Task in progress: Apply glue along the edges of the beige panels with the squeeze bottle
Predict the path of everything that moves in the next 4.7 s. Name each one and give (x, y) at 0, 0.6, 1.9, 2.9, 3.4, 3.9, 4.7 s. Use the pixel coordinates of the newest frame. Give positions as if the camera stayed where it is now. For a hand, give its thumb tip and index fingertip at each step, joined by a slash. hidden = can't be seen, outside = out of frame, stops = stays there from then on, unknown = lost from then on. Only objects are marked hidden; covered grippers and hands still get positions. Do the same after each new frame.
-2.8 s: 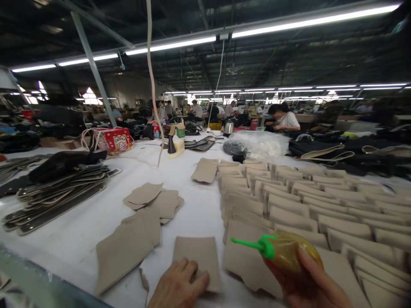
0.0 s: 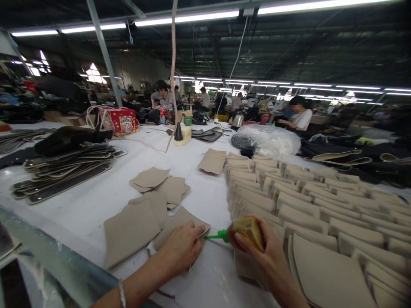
glue squeeze bottle with green nozzle: (244, 234) (247, 230) (241, 249) (242, 247) (248, 231) (246, 236) (244, 255)
right hand: (239, 229)/(246, 218) (243, 227)/(250, 219) (235, 251)/(239, 238) (238, 247)/(244, 232) (240, 232)/(248, 220) (240, 235)/(247, 221) (240, 255)/(244, 242)

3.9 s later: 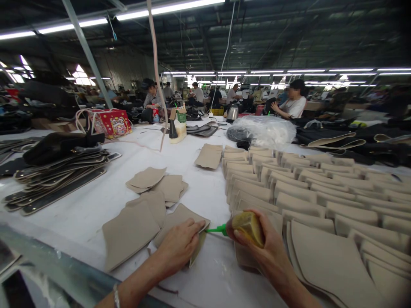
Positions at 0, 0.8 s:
glue squeeze bottle with green nozzle: (244, 228) (242, 246)
right hand: (237, 227)/(245, 212) (238, 246)/(243, 233)

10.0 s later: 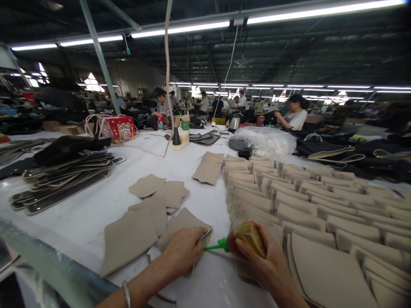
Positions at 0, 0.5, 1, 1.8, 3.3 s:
glue squeeze bottle with green nozzle: (245, 240) (245, 241) (237, 259) (241, 252) (246, 242)
right hand: (239, 236)/(245, 224) (240, 242)/(244, 231) (236, 252)/(239, 239) (237, 252)/(241, 236) (239, 243)/(246, 227)

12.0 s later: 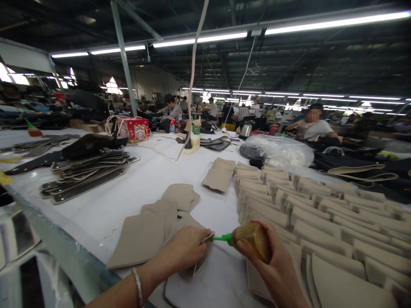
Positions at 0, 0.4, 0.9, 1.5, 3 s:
glue squeeze bottle with green nozzle: (249, 240) (248, 242) (251, 239) (252, 244) (251, 261)
right hand: (242, 240)/(252, 224) (239, 241)/(249, 226) (245, 238)/(254, 228) (246, 242)/(254, 229) (244, 264)/(248, 247)

